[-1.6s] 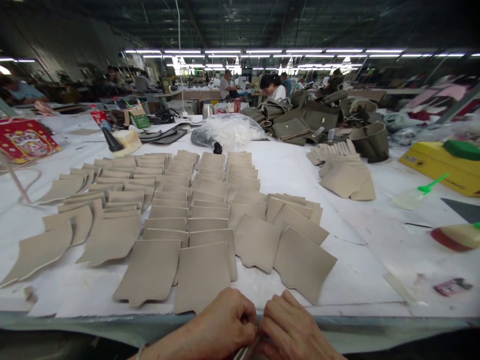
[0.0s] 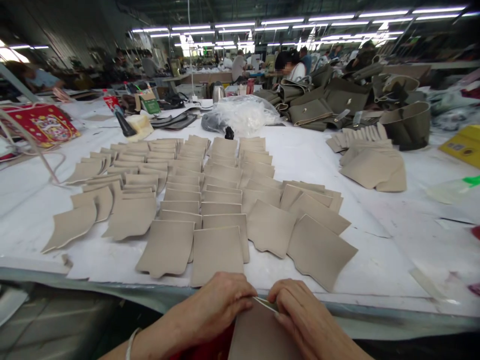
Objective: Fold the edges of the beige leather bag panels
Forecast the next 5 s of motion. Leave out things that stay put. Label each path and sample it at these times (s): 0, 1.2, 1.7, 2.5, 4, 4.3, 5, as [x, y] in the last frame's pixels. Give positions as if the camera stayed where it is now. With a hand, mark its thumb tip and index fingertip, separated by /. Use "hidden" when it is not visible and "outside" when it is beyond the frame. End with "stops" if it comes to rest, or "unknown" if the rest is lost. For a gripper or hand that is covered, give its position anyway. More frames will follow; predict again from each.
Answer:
beige leather bag panel: [259, 335] [274, 354] [273, 353] [283, 358] [466, 291] [444, 273] [404, 243]
beige leather bag panel: [319, 251] [319, 251] [319, 251] [319, 251] [319, 251] [319, 251] [330, 285]
left hand: [254, 303]/[258, 315] [266, 316]/[272, 337] [266, 315]/[271, 335] [282, 326]/[280, 337] [280, 262]/[284, 234] [277, 248]/[279, 240] [295, 235]/[299, 237]
right hand: [282, 308]/[274, 317] [287, 315]/[292, 333] [294, 327]/[299, 340] [302, 331]/[308, 348] outside/[469, 286] unknown

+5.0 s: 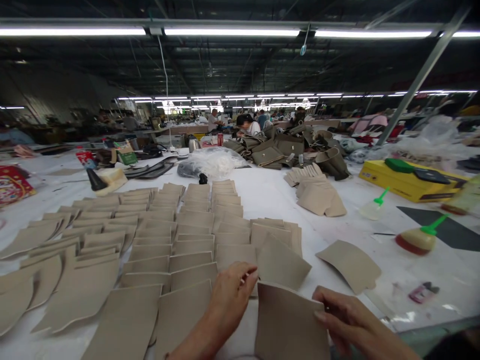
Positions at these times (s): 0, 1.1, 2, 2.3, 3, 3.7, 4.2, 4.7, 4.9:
beige leather bag panel: [291, 326] outside outside outside outside outside outside outside outside
left hand: [256, 277]/[261, 278] outside outside outside outside outside outside stops
right hand: [312, 310]/[318, 324] outside outside outside outside outside outside outside outside

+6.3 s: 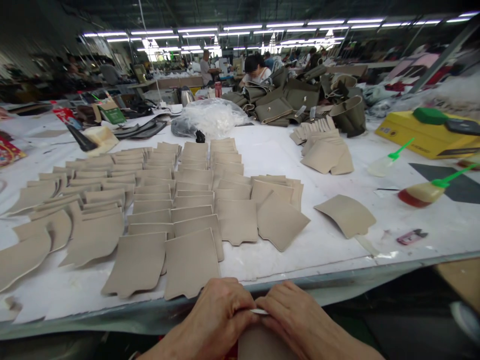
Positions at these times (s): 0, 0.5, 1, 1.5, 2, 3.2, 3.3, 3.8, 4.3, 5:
beige leather bag panel: [261, 340] [285, 317] [311, 293] [299, 292] [280, 332] [265, 357] [264, 358] [257, 351] [255, 348] [259, 334]
right hand: [267, 318]/[265, 322] [343, 278]/[326, 296] [318, 300]/[317, 314] [305, 294]/[298, 282] [288, 332]/[276, 320] [277, 352]/[269, 349] [276, 351]/[268, 350] [267, 326]/[267, 343] [267, 326]/[266, 341] [271, 317]/[266, 330]

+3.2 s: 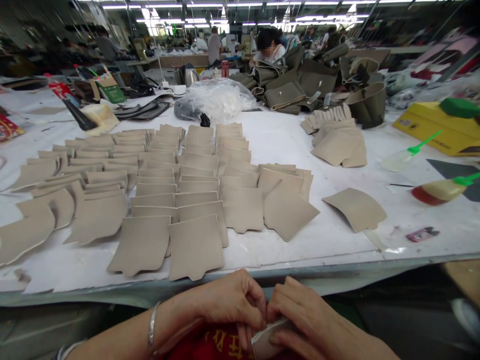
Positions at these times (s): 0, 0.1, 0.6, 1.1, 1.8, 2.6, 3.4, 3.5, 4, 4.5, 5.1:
beige leather bag panel: [270, 340] [268, 341] [263, 335] [261, 332] [267, 320] [264, 309] [273, 315] [271, 319] [279, 319] [280, 315] [295, 280]
left hand: [257, 329]/[264, 329] [257, 325]/[265, 326] [257, 318]/[262, 319] [258, 316]/[261, 317] [256, 294]/[256, 293] [255, 304]/[253, 319] [260, 312]/[262, 329] [261, 316]/[264, 335] [272, 319]/[269, 335] [262, 314]/[270, 322] unknown
right hand: [282, 336]/[274, 333] [280, 335]/[273, 334] [273, 312]/[273, 328] [273, 312]/[272, 326] [279, 305]/[274, 317] [273, 296]/[268, 310] [283, 310]/[278, 310] [283, 313]/[284, 320] [278, 322]/[287, 322] [297, 311]/[304, 314] [303, 271]/[298, 262]

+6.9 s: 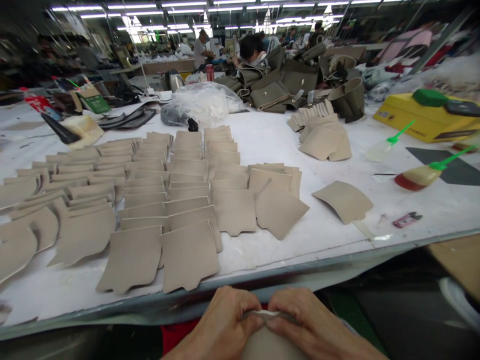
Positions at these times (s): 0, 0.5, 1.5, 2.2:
left hand: [260, 320]/[263, 335] [259, 328]/[263, 334] [259, 301]/[251, 320] [259, 308]/[249, 330]
right hand: [270, 317]/[275, 333] [276, 327]/[272, 327] [273, 307]/[276, 323] [261, 309]/[283, 329]

